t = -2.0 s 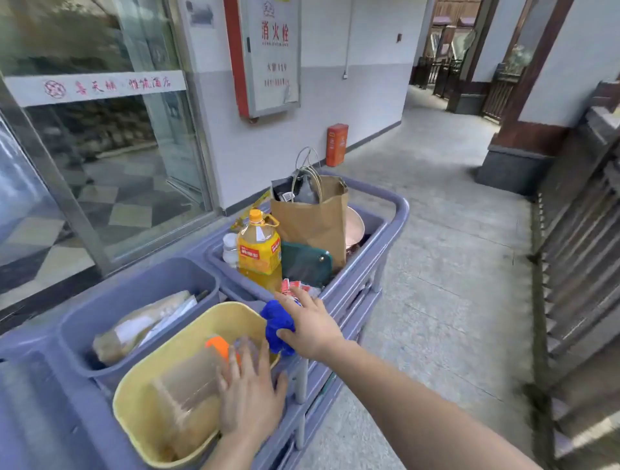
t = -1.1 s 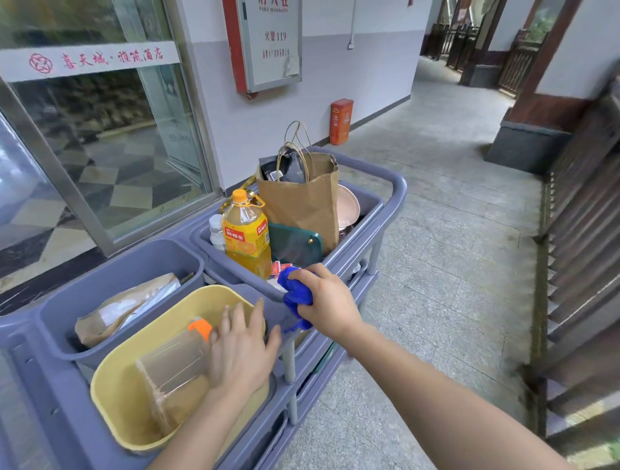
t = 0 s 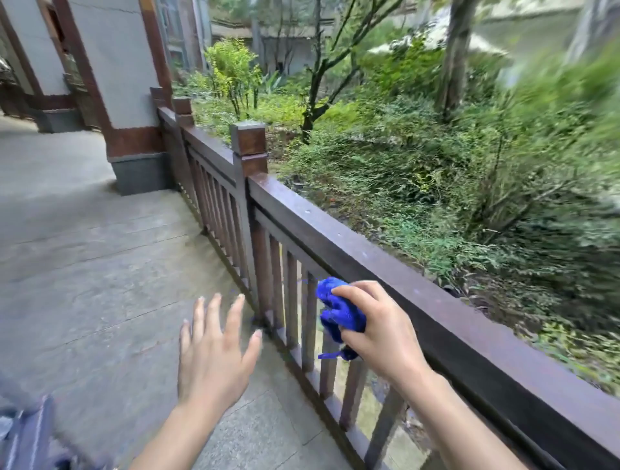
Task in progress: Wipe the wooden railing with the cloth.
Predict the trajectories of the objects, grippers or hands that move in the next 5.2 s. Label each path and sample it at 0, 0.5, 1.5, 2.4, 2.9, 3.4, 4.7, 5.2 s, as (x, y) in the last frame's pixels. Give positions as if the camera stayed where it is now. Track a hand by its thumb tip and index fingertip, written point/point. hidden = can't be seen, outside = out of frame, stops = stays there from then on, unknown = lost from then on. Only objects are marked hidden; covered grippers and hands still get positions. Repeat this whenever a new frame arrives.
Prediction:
blue cloth: (340, 312) (518, 338) (439, 297) (401, 280) (400, 272) (380, 259) (352, 235) (343, 231)
left hand: (255, 332)/(239, 303) (397, 302)/(388, 279) (410, 291)/(412, 276) (336, 222)/(341, 225) (330, 228)/(337, 226) stops
right hand: (347, 330)/(334, 291) (516, 360)/(518, 322) (426, 297)/(437, 283) (383, 275)/(398, 270) (390, 274)/(402, 261) (372, 258)/(380, 247) (334, 233)/(345, 229) (329, 233)/(337, 229)

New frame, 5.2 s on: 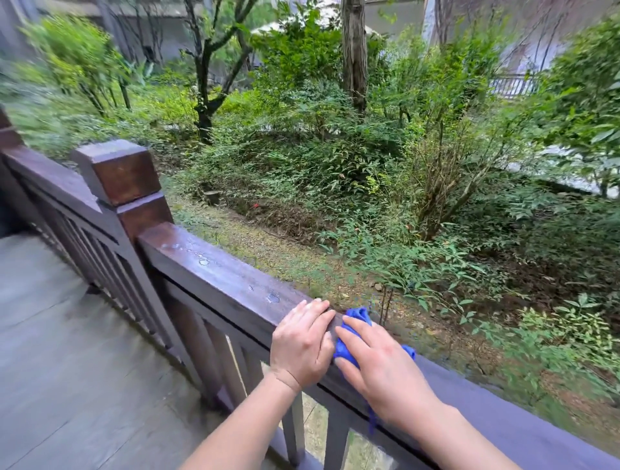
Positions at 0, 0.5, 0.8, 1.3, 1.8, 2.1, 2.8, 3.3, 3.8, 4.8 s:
blue cloth: (356, 337) (313, 303) (293, 292) (271, 293) (268, 278) (259, 280) (221, 264) (216, 257) (203, 252) (180, 242)
left hand: (327, 332)/(334, 316) (239, 280)/(241, 271) (239, 283)/(247, 270) (241, 285)/(249, 270) (241, 284)/(249, 269) (237, 285)/(249, 272) (167, 236)/(176, 233) (172, 255)/(180, 237) (169, 254)/(176, 236) (116, 162)/(121, 150)
right hand: (339, 358)/(342, 333) (295, 316)/(304, 306) (271, 303)/(288, 292) (248, 308)/(267, 291) (251, 284)/(270, 276) (246, 288)/(261, 275) (205, 272)/(225, 263) (204, 258)/(226, 249) (189, 256)/(211, 246) (171, 245)/(189, 234)

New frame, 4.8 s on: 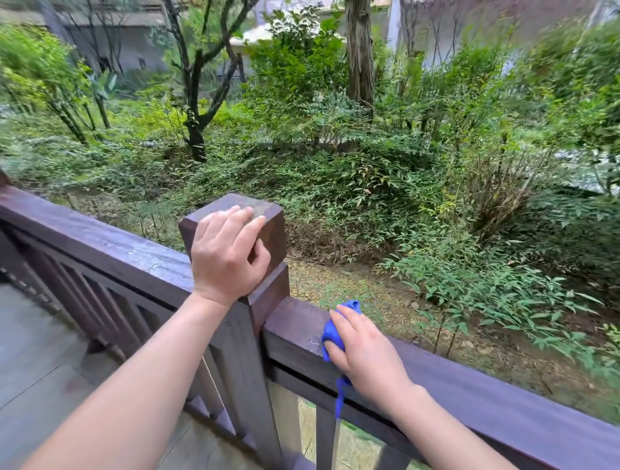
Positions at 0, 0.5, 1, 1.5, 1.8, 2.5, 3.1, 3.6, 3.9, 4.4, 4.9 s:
blue cloth: (336, 332) (297, 319) (310, 318) (297, 324) (282, 326) (325, 315) (193, 359) (108, 292) (155, 264) (173, 254) (145, 259)
left hand: (253, 232)/(259, 214) (253, 233)/(258, 216) (253, 232)/(260, 216) (252, 233)/(259, 218) (252, 233)/(259, 217) (251, 237)/(256, 220) (100, 355)/(104, 322) (15, 319)/(31, 294) (62, 283)/(76, 268) (127, 247)/(136, 237) (127, 249)/(135, 242)
right hand: (331, 342)/(338, 317) (294, 333)/(302, 314) (303, 333)/(311, 298) (297, 337)/(299, 309) (289, 342)/(285, 313) (323, 327)/(326, 301) (197, 375)/(179, 345) (106, 300)/(98, 277) (152, 275)/(151, 249) (157, 256)/(176, 249) (133, 258)/(152, 253)

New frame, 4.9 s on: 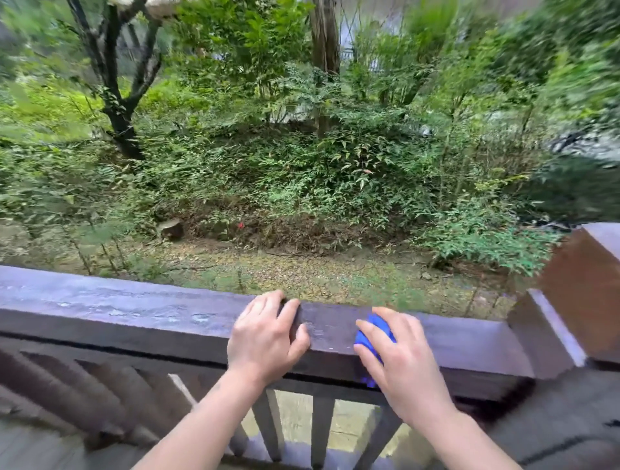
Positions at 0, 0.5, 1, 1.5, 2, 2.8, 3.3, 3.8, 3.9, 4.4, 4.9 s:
blue cloth: (373, 339) (358, 320) (318, 320) (291, 306) (233, 308) (209, 291) (156, 311) (156, 290) (149, 303) (121, 297) (121, 286)
left hand: (300, 327)/(291, 309) (300, 327)/(289, 310) (300, 329)/(290, 316) (157, 301)/(163, 286) (150, 310)/(157, 292) (148, 309)/(154, 292) (145, 307)/(156, 293) (135, 300)/(147, 299) (128, 300)/(140, 301) (72, 299)/(82, 284) (74, 305)/(81, 284)
right hand: (362, 344)/(365, 325) (348, 324)/(360, 305) (313, 323)/(319, 308) (278, 309)/(294, 294) (220, 309)/(236, 297) (197, 288)/(212, 280) (144, 321)/(154, 306) (146, 294)/(163, 282) (135, 314)/(151, 295) (106, 304)/(124, 290) (109, 285)/(127, 271)

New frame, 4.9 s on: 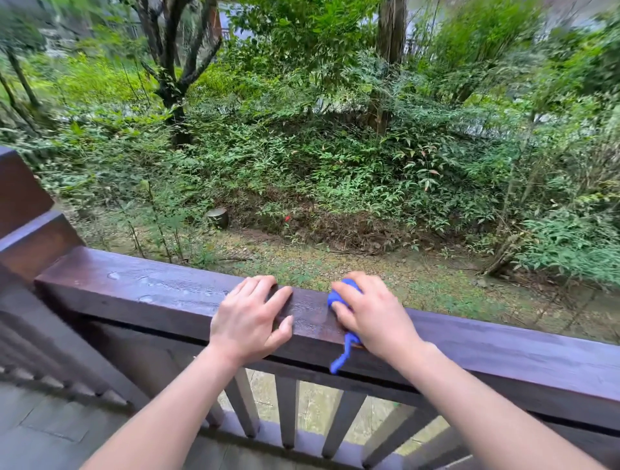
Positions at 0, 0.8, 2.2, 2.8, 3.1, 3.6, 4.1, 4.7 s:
blue cloth: (343, 300) (305, 311) (200, 293) (176, 289) (170, 289) (160, 274) (149, 277) (125, 297)
left hand: (287, 317)/(281, 293) (284, 317)/(284, 292) (186, 298)/(191, 277) outside outside outside stops
right hand: (336, 300)/(339, 283) (299, 323)/(297, 300) (191, 303)/(200, 284) (167, 298)/(177, 280) (163, 298)/(172, 279) (147, 282)/(161, 267) (135, 288)/(148, 264) (109, 324)/(107, 297)

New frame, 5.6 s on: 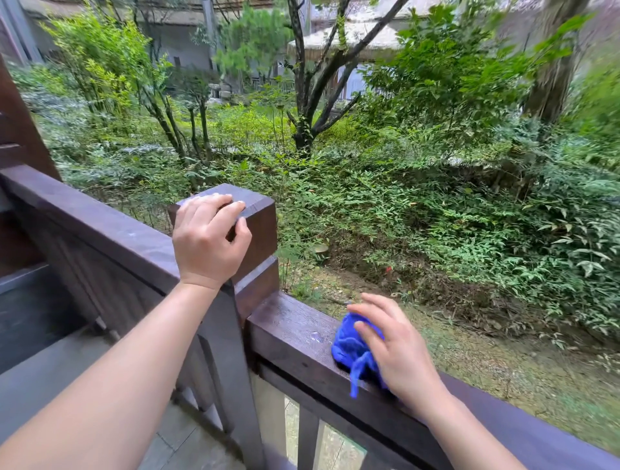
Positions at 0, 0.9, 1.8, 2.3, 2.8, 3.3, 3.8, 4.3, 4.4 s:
blue cloth: (356, 347) (342, 343) (298, 293) (270, 296) (348, 346) (423, 362) (512, 421) outside outside
left hand: (234, 211)/(238, 203) (234, 211)/(240, 203) (233, 211)/(238, 202) (234, 210)/(239, 203) (241, 220)/(237, 207) (324, 322)/(330, 286) (424, 364)/(425, 307) outside outside
right hand: (354, 328)/(348, 307) (333, 363)/(342, 337) (292, 296)/(308, 284) (270, 309)/(276, 295) (343, 365)/(350, 337) (414, 370)/(429, 344) (501, 423)/(518, 382) outside outside

